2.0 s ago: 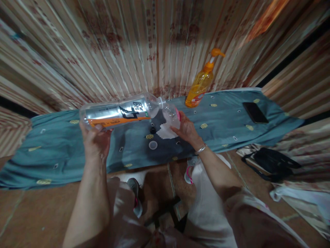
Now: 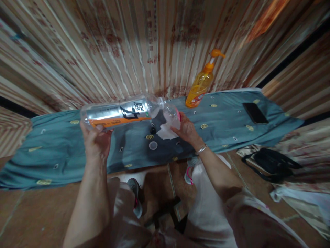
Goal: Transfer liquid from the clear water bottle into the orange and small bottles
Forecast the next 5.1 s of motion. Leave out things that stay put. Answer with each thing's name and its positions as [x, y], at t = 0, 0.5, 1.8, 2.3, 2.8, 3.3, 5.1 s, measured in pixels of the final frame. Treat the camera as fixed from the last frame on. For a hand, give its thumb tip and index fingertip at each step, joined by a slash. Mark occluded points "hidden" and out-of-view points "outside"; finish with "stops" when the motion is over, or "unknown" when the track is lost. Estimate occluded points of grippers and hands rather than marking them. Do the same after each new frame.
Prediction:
large clear water bottle with silver and orange label: [121, 112] [122, 113] [120, 114] [120, 113] [121, 112] [124, 111] [128, 110]
left hand: [106, 127]/[88, 110] [106, 126]/[93, 116] [103, 124]/[91, 116] [102, 123]/[89, 114] [103, 122]/[91, 112] [105, 121]/[92, 112] [108, 122]/[98, 114]

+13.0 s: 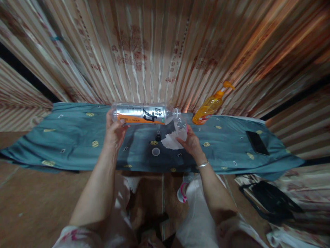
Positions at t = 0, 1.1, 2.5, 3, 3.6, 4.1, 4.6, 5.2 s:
left hand: [125, 121]/[116, 110] [125, 121]/[116, 112] [123, 120]/[116, 113] [123, 121]/[115, 113] [123, 121]/[116, 112] [123, 121]/[114, 106] [123, 121]/[113, 104] [124, 121]/[115, 107]

